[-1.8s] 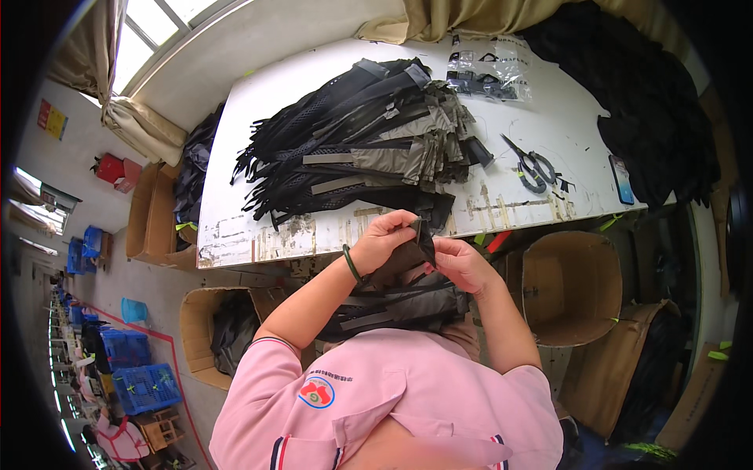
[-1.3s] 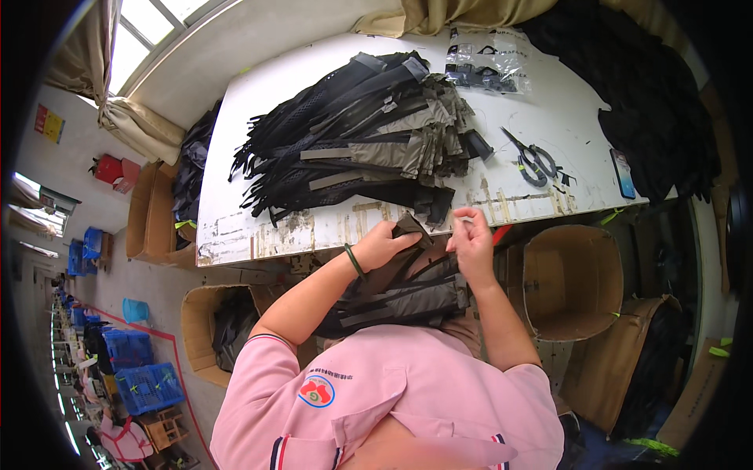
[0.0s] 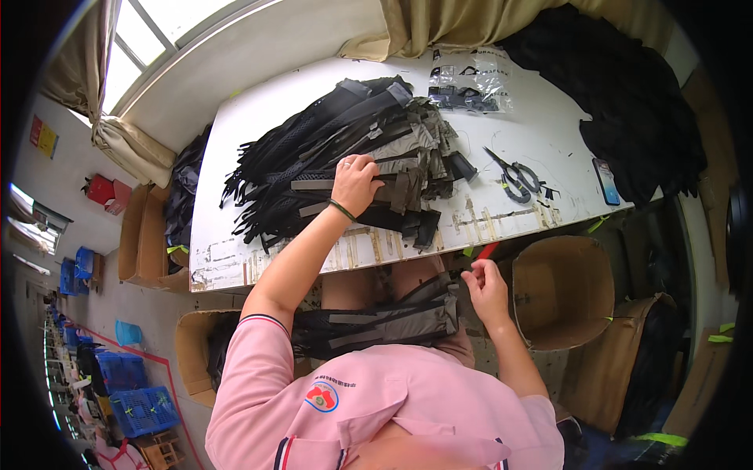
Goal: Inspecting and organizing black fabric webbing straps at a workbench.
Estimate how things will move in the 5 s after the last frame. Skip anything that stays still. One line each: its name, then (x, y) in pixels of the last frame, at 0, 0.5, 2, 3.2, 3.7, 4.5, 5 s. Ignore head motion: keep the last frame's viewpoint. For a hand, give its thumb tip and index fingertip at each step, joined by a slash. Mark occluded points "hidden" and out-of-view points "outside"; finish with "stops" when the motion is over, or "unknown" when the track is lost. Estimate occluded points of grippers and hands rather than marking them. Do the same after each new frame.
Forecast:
grey and black strap: (365, 187) (365, 219) (373, 251) (401, 288) (394, 325) stops
grey and black strap: hidden hidden hidden (368, 223) (366, 226) (391, 261) (397, 274)
left hand: (381, 184)/(376, 172) (384, 217)/(390, 208) (383, 243)/(397, 239) (345, 310)/(334, 299) (408, 231)/(407, 217) (414, 240)/(402, 234) (413, 249)/(406, 249)
right hand: (462, 277)/(475, 269) (408, 219)/(421, 194) (406, 253)/(398, 247) (471, 270)/(473, 271) (458, 304)/(473, 295) (426, 236)/(433, 224) (421, 248)/(423, 228)

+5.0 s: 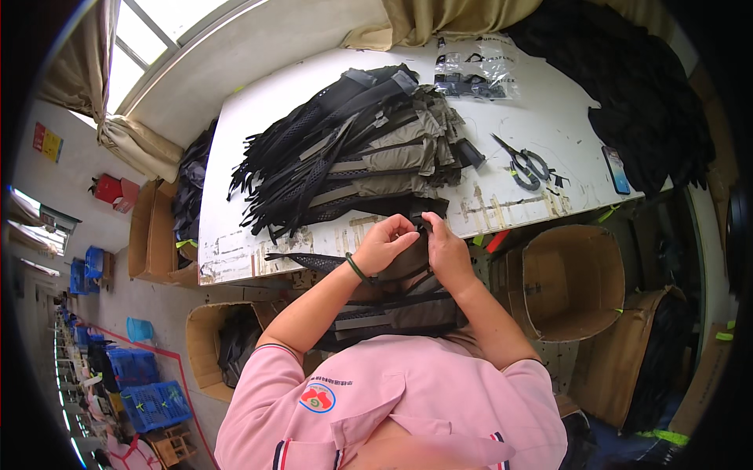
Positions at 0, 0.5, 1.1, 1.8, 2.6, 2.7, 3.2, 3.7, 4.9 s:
grey and black strap: (402, 263) (409, 278) (388, 274) (404, 312) stops
grey and black strap: hidden hidden hidden (373, 187) (398, 206) (408, 227) (404, 274) (407, 282) (397, 272)
left hand: (419, 238)/(413, 238) (419, 264)/(411, 259) (403, 251)/(409, 246) (376, 325)/(357, 321) (404, 218)/(396, 201) (407, 247)/(399, 228) (419, 263)/(405, 258) (423, 267)/(420, 260) (411, 240)/(414, 260)
right hand: (427, 236)/(429, 216) (430, 239)/(431, 250) (422, 259)/(417, 256) (451, 307)/(454, 289) (448, 220)/(467, 193) (440, 213)/(454, 190) (422, 244)/(424, 234) (431, 249)/(427, 254) (453, 225)/(452, 225)

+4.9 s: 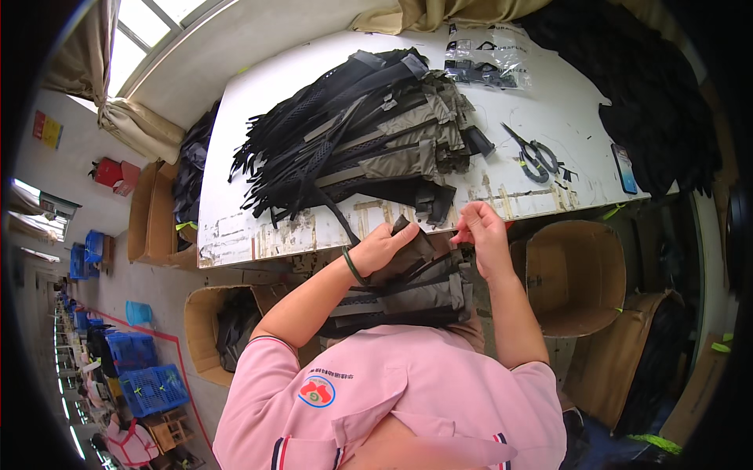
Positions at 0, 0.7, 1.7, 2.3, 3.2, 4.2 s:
grey and black strap: (402, 258) (408, 305) (408, 305) (408, 305) (408, 305) hidden
grey and black strap: (374, 167) (374, 167) (411, 255) (411, 263) (407, 265) (407, 305)
left hand: (417, 227)/(419, 247) (359, 297)/(350, 287) (427, 240)/(413, 229) (427, 248)/(428, 243) (427, 241)/(427, 249) (377, 172)/(374, 160)
right hand: (460, 213)/(459, 213) (462, 293)/(470, 291) (433, 216)/(436, 209) (441, 238)/(433, 242) (435, 247)/(440, 231) (467, 282)/(477, 275)

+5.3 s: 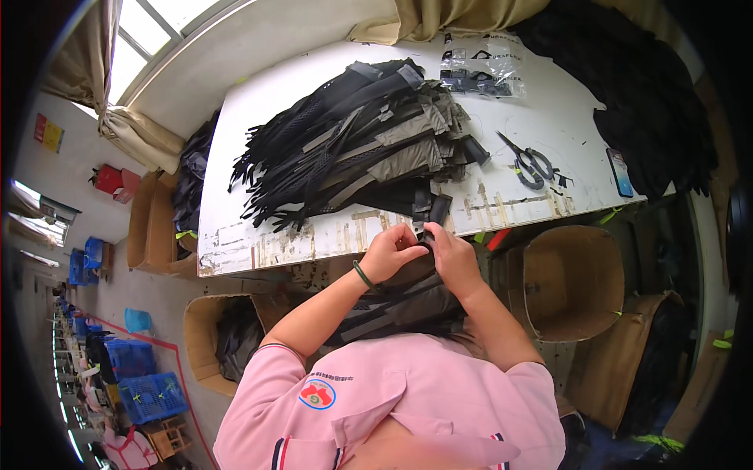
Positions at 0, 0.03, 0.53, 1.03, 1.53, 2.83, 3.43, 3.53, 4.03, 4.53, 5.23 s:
grey and black strap: (406, 273) (405, 273) (407, 286) (397, 278) (401, 273) (402, 312) (402, 312) (402, 312) (402, 312) (402, 312) hidden
grey and black strap: hidden hidden (382, 168) (382, 168) (382, 168) (396, 261) (400, 284) (404, 284) (397, 280) (393, 282) (406, 300)
left hand: (422, 247)/(413, 246) (422, 250)/(412, 249) (423, 267)/(418, 261) (411, 255)/(416, 246) (399, 284)/(389, 284) (400, 258)/(394, 250) (421, 264)/(404, 258) (423, 269)/(407, 265) (412, 260)/(412, 257) (420, 268)/(420, 257) (365, 320)/(360, 312)
right hand: (432, 244)/(430, 228) (432, 243)/(431, 230) (432, 249)/(429, 256) (427, 263)/(423, 258) (435, 264)/(436, 260) (430, 238)/(441, 218) (426, 245)/(424, 236) (425, 239)/(428, 237) (430, 260)/(425, 262) (443, 252)/(442, 248) (464, 284)/(476, 281)

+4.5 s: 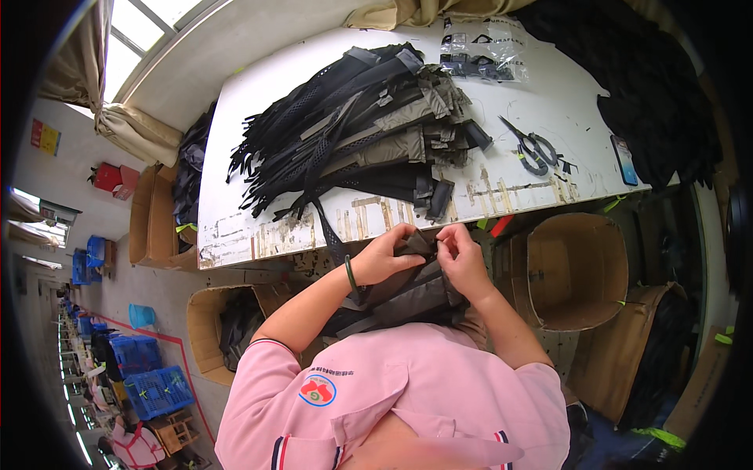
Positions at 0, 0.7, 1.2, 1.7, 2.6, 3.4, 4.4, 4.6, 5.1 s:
grey and black strap: (395, 270) (409, 289) hidden hidden hidden hidden hidden hidden hidden
stack of grey and black straps: (393, 307) (393, 307) (382, 311) (388, 284) (381, 280) stops
large pile of black mesh straps: (348, 121) (348, 121) (348, 121) (348, 121) (348, 121) (364, 125) (351, 125) (349, 127) (354, 134)
left hand: (423, 256)/(423, 245) (367, 309)/(362, 302) (375, 329)/(363, 315) (382, 311)/(370, 267) (342, 112)/(313, 73) (320, 117)/(309, 99) (352, 148)/(368, 123) (360, 172)/(372, 142) (360, 196)/(361, 183)
right hand: (447, 240)/(446, 235) (468, 272)/(480, 269) (403, 328)/(386, 288) (413, 303)/(389, 266) (383, 200)/(382, 154) unknown

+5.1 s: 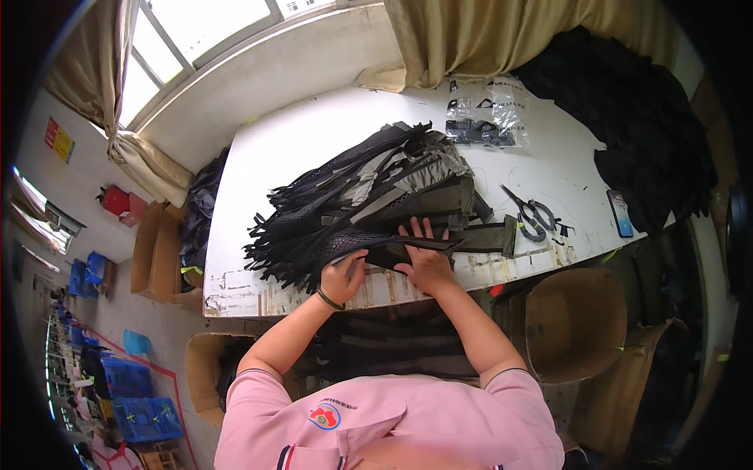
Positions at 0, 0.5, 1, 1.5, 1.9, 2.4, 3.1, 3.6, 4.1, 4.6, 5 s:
olive and black strap: (382, 241) (384, 198) (393, 211) stops
olive and black strap: hidden (385, 234) (385, 260) (412, 322) (414, 337) (413, 346) (399, 343) (397, 338) (416, 342) (401, 346) (401, 346)
left hand: (367, 266)/(368, 254) (347, 216)/(343, 226) (362, 279)/(362, 255) (421, 309)/(414, 300) (425, 325)/(413, 321) (420, 335)/(416, 330) (406, 323)/(414, 318) (413, 313)/(417, 319) (385, 363)/(372, 352) (362, 223)/(352, 211) (362, 230)/(353, 215)
right hand: (397, 269)/(404, 229) (428, 232)/(434, 221) (424, 263)/(428, 256) (427, 311)/(436, 289) (426, 308)/(430, 300) (423, 314)/(426, 327) (428, 325)/(430, 322) (439, 311)/(448, 314) (473, 317)/(480, 318) (469, 321)/(481, 315) (419, 298)/(421, 299)

